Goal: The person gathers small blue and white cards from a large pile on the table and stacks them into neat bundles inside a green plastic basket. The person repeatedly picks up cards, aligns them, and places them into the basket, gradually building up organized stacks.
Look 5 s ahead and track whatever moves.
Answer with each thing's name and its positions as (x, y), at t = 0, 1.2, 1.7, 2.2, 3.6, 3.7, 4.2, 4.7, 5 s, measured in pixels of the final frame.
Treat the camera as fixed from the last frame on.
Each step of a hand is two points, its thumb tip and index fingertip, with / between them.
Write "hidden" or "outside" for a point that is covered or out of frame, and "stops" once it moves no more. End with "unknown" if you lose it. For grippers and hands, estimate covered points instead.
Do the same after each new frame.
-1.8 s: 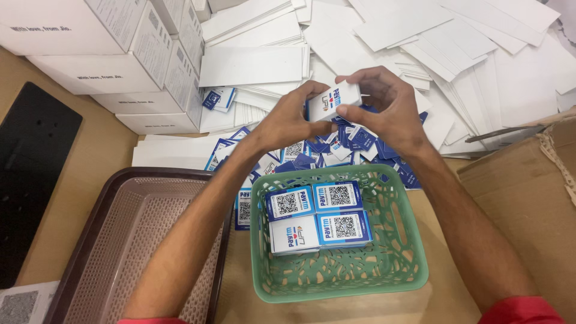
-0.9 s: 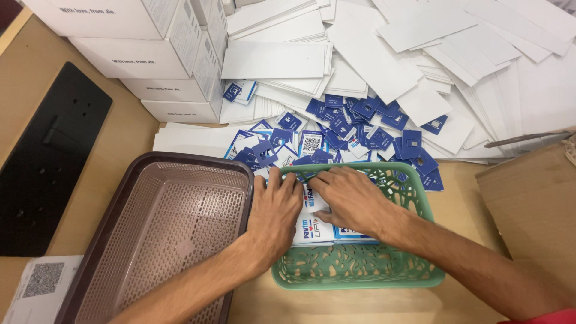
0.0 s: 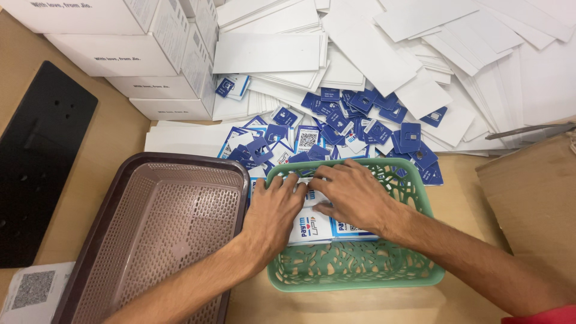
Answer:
bundle of Paytm cards with white top card: (311, 194) (314, 224) (315, 226) (315, 225) (317, 223) (318, 223) (309, 224) stops
left hand: (280, 221)/(295, 188) (279, 263)/(292, 229) (286, 257)/(300, 220) (304, 247)/(323, 227) (297, 250)/(320, 221) (282, 255)/(308, 221) (320, 233)/(314, 212) (269, 161)/(261, 126) (274, 161)/(271, 118)
right hand: (317, 211)/(315, 188) (336, 246)/(328, 238) (334, 239)/(330, 221) (354, 242)/(343, 221) (350, 244)/(345, 223) (347, 243)/(339, 222) (336, 223)/(339, 208) (288, 161)/(298, 130) (283, 161)/(293, 122)

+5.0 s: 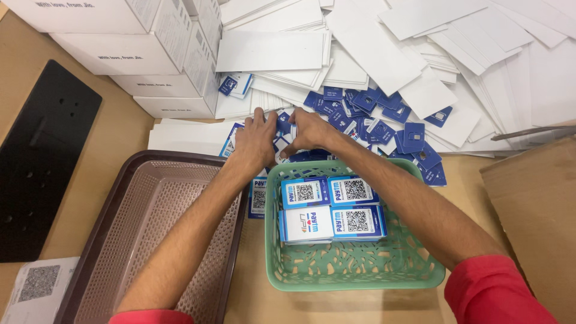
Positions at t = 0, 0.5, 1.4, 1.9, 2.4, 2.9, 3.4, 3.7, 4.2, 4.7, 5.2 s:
bundle of blue-bordered Paytm cards: (288, 140) (300, 140) (331, 83) (344, 73) (314, 71) (324, 61) (330, 72) stops
left hand: (276, 160)/(273, 117) (277, 143)/(275, 105) (344, 112)/(301, 82) (341, 90)/(330, 63) (316, 67)/(323, 72) (333, 86)/(330, 64) (337, 96)/(339, 75) (340, 85)/(336, 77) (340, 89)/(335, 70) (340, 88)/(336, 71) (348, 93)/(339, 72)
right hand: (285, 160)/(295, 121) (300, 140)/(301, 119) (335, 87)/(345, 69) (336, 80)/(348, 72) (321, 113)/(322, 60) (319, 120)/(340, 40) (328, 118)/(335, 44) (328, 115)/(332, 50) (328, 78)/(332, 52) (327, 81)/(332, 55) (322, 90)/(334, 50)

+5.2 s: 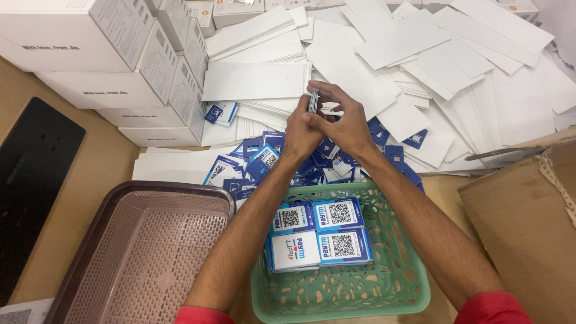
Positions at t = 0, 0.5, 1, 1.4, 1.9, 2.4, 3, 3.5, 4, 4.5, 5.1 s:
bundle of blue-bordered Paytm cards: (313, 103) (315, 105) (315, 105) (315, 107) (314, 110) (312, 112) (327, 146) (348, 243) (342, 242) stops
left hand: (329, 120)/(320, 101) (333, 120)/(322, 101) (330, 116)/(320, 109) (333, 118)/(322, 110) (333, 121)/(322, 114) (326, 116)/(318, 106) (324, 163)/(316, 130) (306, 262)/(307, 206) (319, 269)/(317, 209) (322, 271)/(315, 218) (333, 260)/(320, 213)
right hand: (303, 120)/(313, 82) (303, 116)/(310, 94) (302, 117)/(309, 94) (302, 118)/(306, 93) (306, 114)/(305, 100) (306, 115)/(306, 101) (335, 171)/(333, 127) (371, 266)/(351, 217) (363, 260)/(346, 228) (355, 261)/(355, 228) (355, 247)/(359, 221)

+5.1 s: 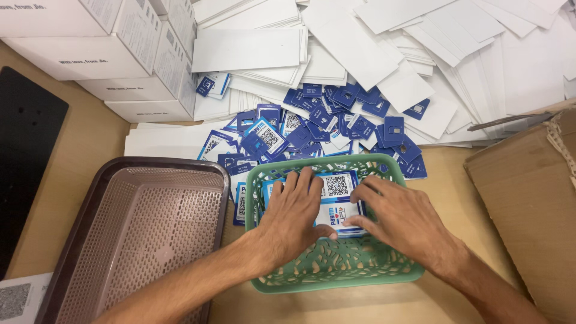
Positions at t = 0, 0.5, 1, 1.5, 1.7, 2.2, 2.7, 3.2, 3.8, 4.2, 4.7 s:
left hand: (329, 238)/(316, 191) (297, 220)/(300, 186) (266, 196)/(286, 179) (270, 217)/(279, 192) (263, 204)/(245, 183) (263, 213)/(244, 174) (286, 218)/(286, 186) (305, 246)/(306, 217) (310, 244)/(307, 216) (304, 248)/(305, 215) (297, 249)/(306, 218)
right hand: (351, 224)/(356, 198) (342, 208)/(342, 196) (315, 249)/(310, 239) (314, 249)/(303, 240) (304, 254)/(307, 237) (340, 252)/(341, 219) (341, 247)/(340, 215) (352, 244)/(350, 190) (348, 244)/(352, 200) stops

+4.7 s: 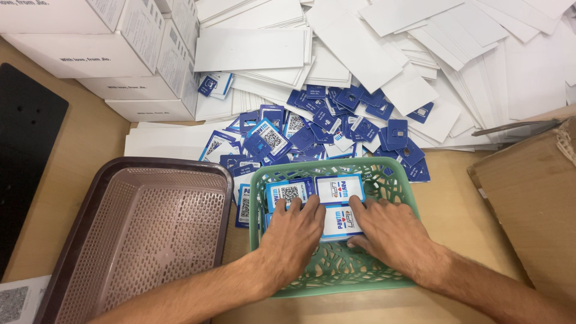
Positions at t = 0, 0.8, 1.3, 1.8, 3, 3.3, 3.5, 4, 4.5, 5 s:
bundle of blue Paytm QR cards: (268, 139) (262, 138) (258, 137) (270, 121) (286, 72) (290, 70) (291, 68) (297, 74) (272, 68) (275, 69)
left hand: (299, 249)/(309, 217) (284, 149)/(280, 135) (242, 147)/(241, 122) (245, 129)/(245, 111) (296, 75)/(294, 72) (302, 75)/(307, 73) (302, 77)/(300, 71) (309, 89)/(304, 70) (277, 71)/(272, 73) (280, 74)/(273, 74)
right hand: (353, 245)/(355, 197) (338, 162)/(353, 153) (267, 148)/(277, 126) (276, 132)/(282, 115) (292, 124)/(277, 55) (296, 116)/(283, 50) (296, 92)/(301, 32) (289, 85)/(288, 57) (297, 123)/(294, 114) (307, 137)/(291, 125)

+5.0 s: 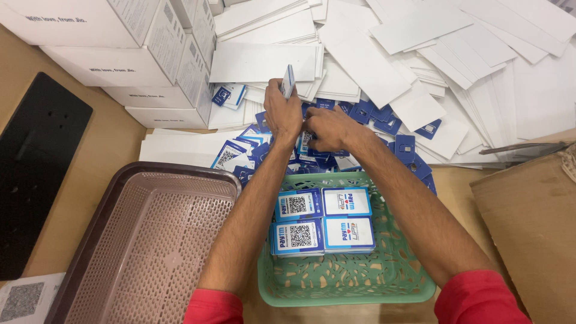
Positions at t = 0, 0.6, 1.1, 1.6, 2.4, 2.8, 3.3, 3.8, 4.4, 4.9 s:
bundle of blue Paytm QR cards: (288, 82) (290, 82) (288, 82) (289, 82) (286, 79) (283, 80) (287, 81) (289, 79) (308, 84) (310, 84)
small bunch of blue Paytm QR cards: (306, 142) (310, 144) (309, 149) (311, 148) (311, 130) (313, 124) (310, 129) (308, 84) stops
left hand: (293, 87)/(286, 86) (295, 90)/(287, 87) (294, 88)/(286, 85) (294, 89)/(287, 87) (292, 89)/(283, 81) (290, 88)/(280, 82) (293, 84)/(287, 87) (301, 70)/(307, 80) (324, 91)/(318, 86) (317, 98)/(319, 89)
right hand: (316, 148)/(301, 135) (327, 147)/(306, 143) (316, 148)/(310, 147) (333, 153)/(309, 149) (320, 140)/(313, 124) (315, 136)/(318, 119) (312, 139)/(314, 128) (316, 84)/(322, 78) (315, 92)/(310, 51) (300, 103)/(303, 74)

